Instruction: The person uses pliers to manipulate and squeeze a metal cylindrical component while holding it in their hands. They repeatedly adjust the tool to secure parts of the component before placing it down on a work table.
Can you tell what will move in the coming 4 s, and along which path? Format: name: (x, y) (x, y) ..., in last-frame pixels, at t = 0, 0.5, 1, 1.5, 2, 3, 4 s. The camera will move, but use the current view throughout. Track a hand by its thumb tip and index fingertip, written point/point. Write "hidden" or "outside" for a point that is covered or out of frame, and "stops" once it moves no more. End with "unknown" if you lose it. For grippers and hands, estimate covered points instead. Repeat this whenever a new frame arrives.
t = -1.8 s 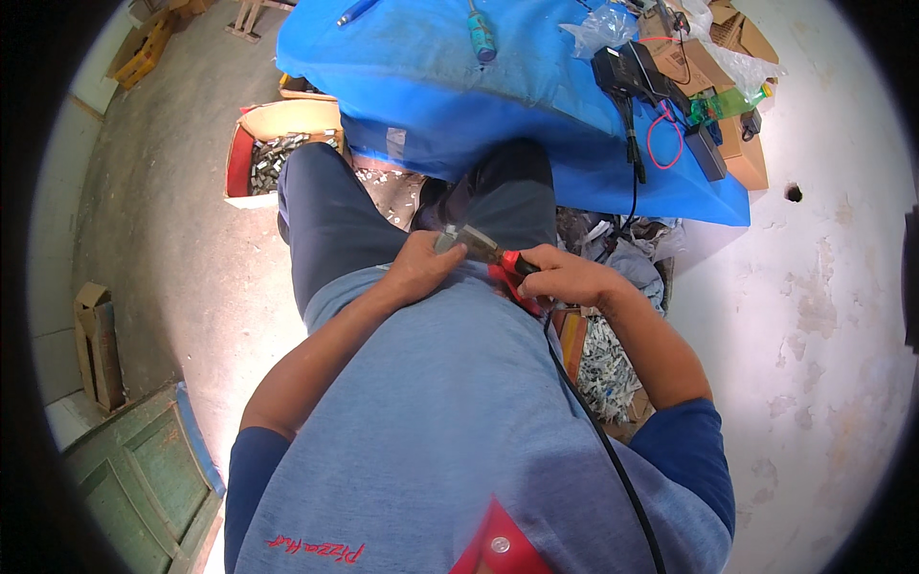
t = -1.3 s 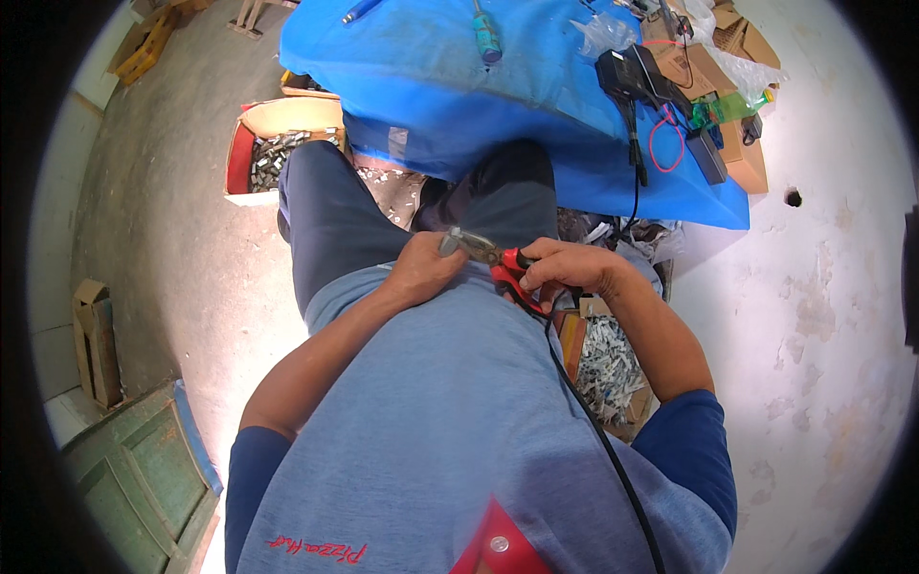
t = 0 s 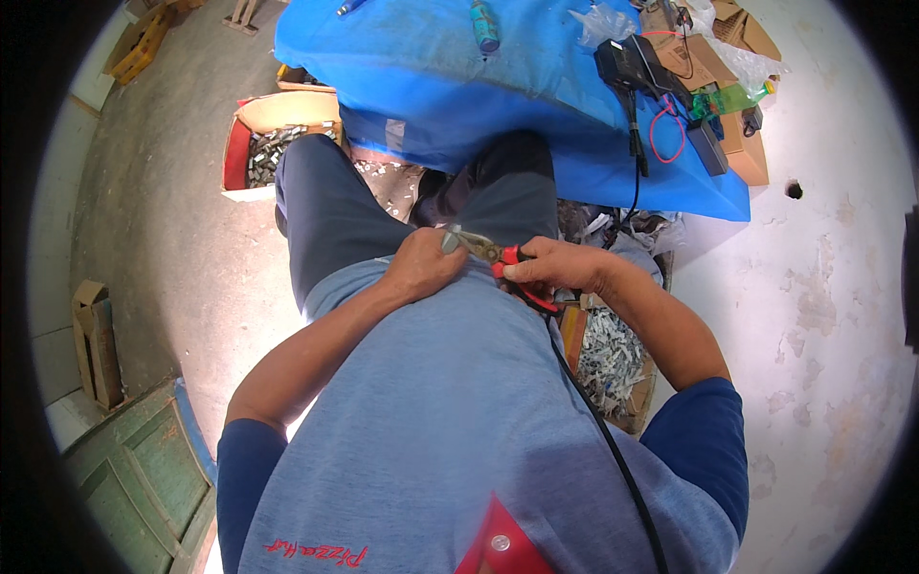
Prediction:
red-handled pliers: (505, 261) (486, 250) (507, 241) (501, 229) (499, 226) (512, 231) (500, 225)
small silver metal cylinder: (451, 240) (438, 226) (441, 226) stops
right hand: (502, 275)/(509, 292) (480, 269)/(490, 261) (521, 261)/(513, 238) (523, 247)/(522, 207) (525, 241)/(520, 204) (527, 256)/(515, 227) (523, 245)/(518, 199)

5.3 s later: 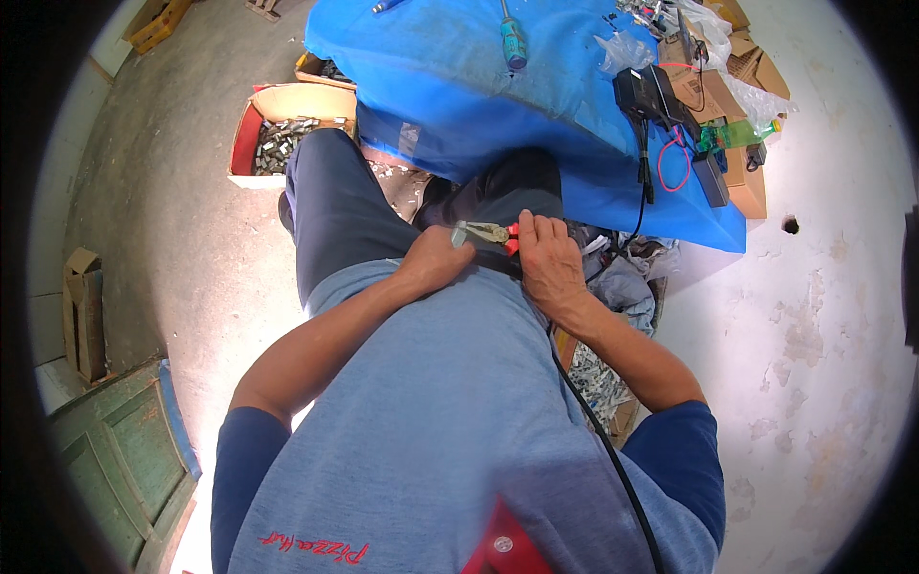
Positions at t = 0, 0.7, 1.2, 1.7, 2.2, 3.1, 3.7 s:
red-handled pliers: (508, 237) (507, 243) (508, 247) (506, 247) (505, 278) (525, 260) (520, 246)
left hand: (467, 248)/(460, 254) (464, 255)/(457, 257) (476, 261)/(466, 265) (475, 257)/(468, 261) (464, 249)/(455, 248) (473, 244)/(460, 253) (488, 254)/(465, 264)
right hand: (529, 248)/(528, 216) (528, 251)/(528, 242) (531, 258)/(528, 245) (528, 255)/(524, 241) (498, 306)/(504, 299) (538, 280)/(534, 248) (520, 271)/(509, 251)

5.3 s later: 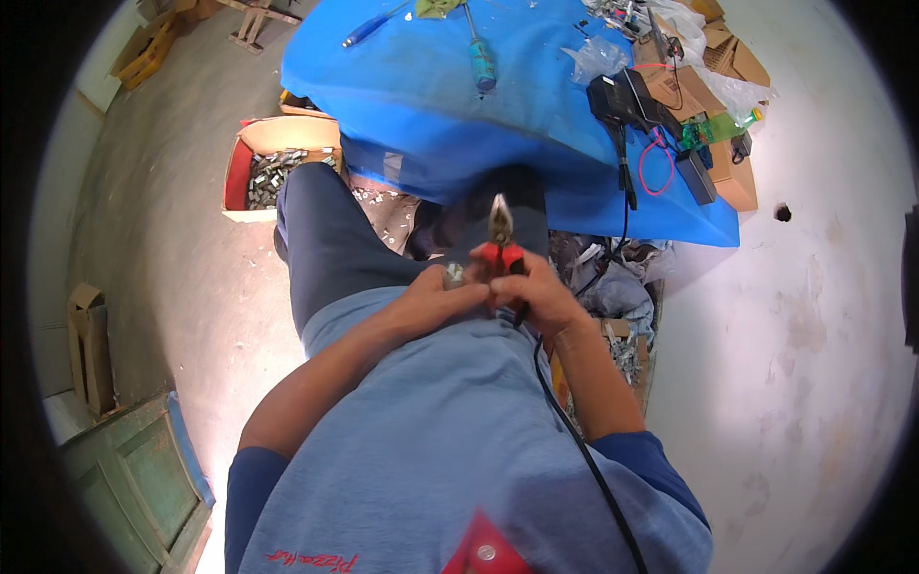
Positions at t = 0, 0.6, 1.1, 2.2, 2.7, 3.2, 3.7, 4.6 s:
red-handled pliers: (501, 250) (504, 243) (486, 247) (502, 273) (513, 272) (538, 253) (505, 291) (503, 293)
left hand: (491, 287)/(470, 305) (484, 301)/(476, 306) (478, 298)/(467, 307) (479, 289)/(470, 304) (477, 283)/(458, 303) (473, 279)/(458, 299) (464, 270)/(456, 290) (470, 293)/(462, 299)
right hand: (498, 281)/(480, 256) (483, 275)/(468, 250) (470, 281)/(465, 260) (495, 316)/(486, 291) (517, 317)/(500, 283) (536, 306)/(516, 272) (529, 330)/(526, 275) (526, 322)/(518, 272)

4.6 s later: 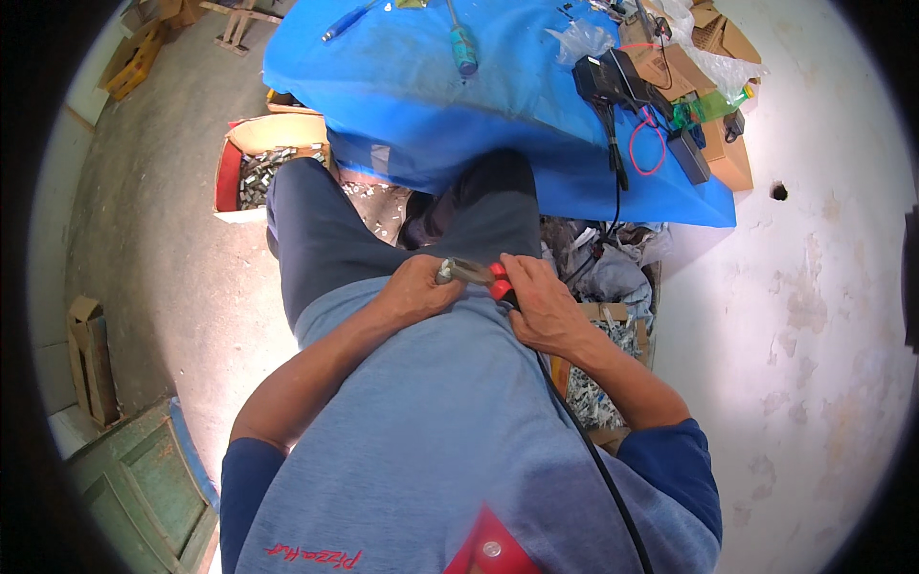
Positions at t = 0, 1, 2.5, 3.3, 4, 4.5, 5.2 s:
red-handled pliers: (494, 278) (488, 281) (475, 241) (485, 274) (483, 277) stops
right hand: (519, 307)/(507, 256) (509, 306)/(495, 265) (466, 270)/(461, 244) (504, 304)/(496, 261) (502, 301)/(490, 273) stops

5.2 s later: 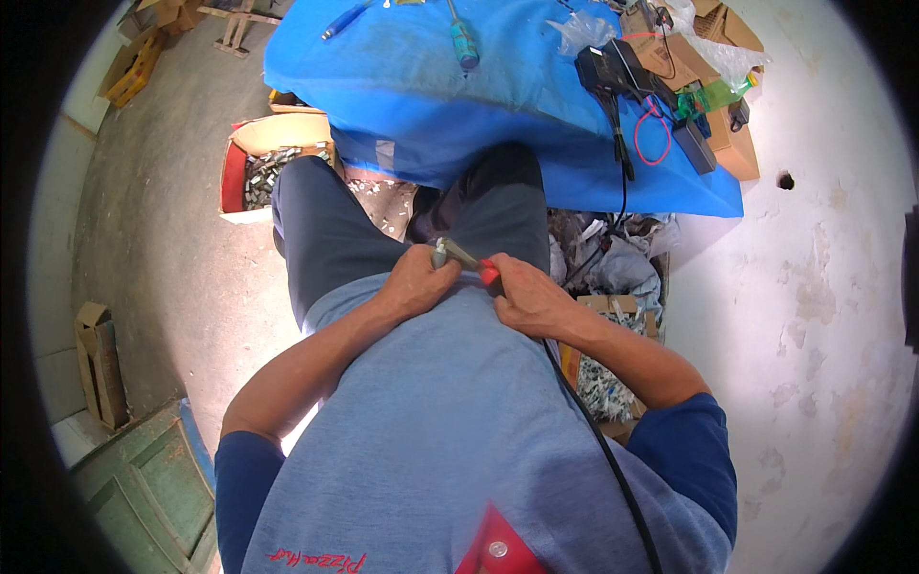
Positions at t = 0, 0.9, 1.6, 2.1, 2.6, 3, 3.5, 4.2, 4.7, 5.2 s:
red-handled pliers: (484, 268) (496, 269) (549, 62) (528, 62) stops
small silver metal cylinder: (439, 254) (446, 260) (417, 250) (411, 251) (440, 208) hidden hidden hidden hidden hidden
left hand: (456, 262)/(460, 264) (462, 264)/(456, 271) (450, 250)/(435, 276) (431, 251)/(432, 261) (442, 240)/(445, 251) (418, 231)/(418, 253) (408, 229)/(406, 241) (400, 223)/(400, 239) (398, 231)/(396, 247) (384, 231)/(383, 247)
right hand: (504, 295)/(492, 267) (508, 289)/(498, 260) (541, 74)/(553, 76) (437, 220)/(437, 213) (436, 188)/(430, 202) (350, 144)/(348, 146) (502, 173)/(487, 180) (452, 272)/(429, 274) (411, 268)/(408, 254) (409, 226)/(411, 233)

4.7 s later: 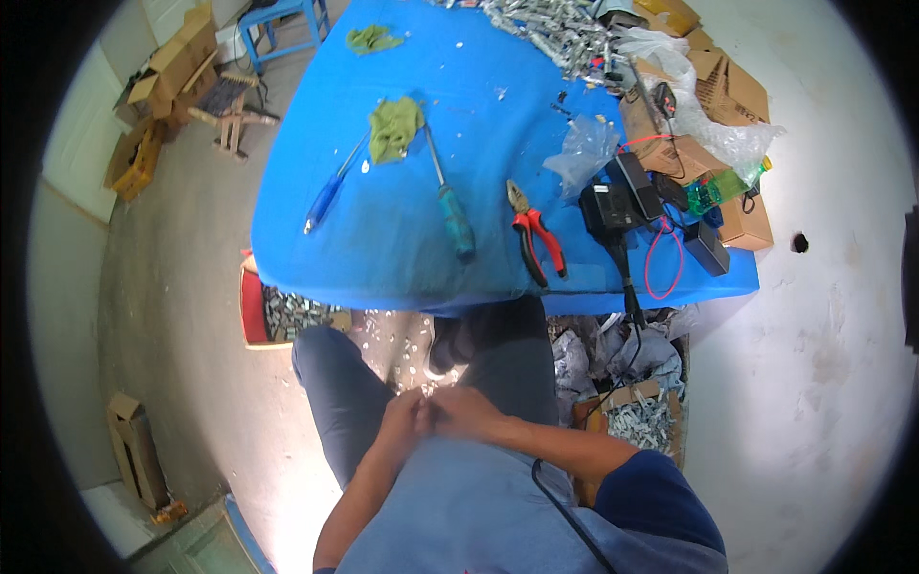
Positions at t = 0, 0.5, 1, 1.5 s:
left hand: (420, 392)/(420, 406) (406, 388)/(408, 402) (350, 249)/(347, 275) (402, 223)/(390, 236)
right hand: (436, 423)/(432, 407) (430, 388)/(432, 389) (511, 326)/(512, 314) (575, 137)/(577, 123)

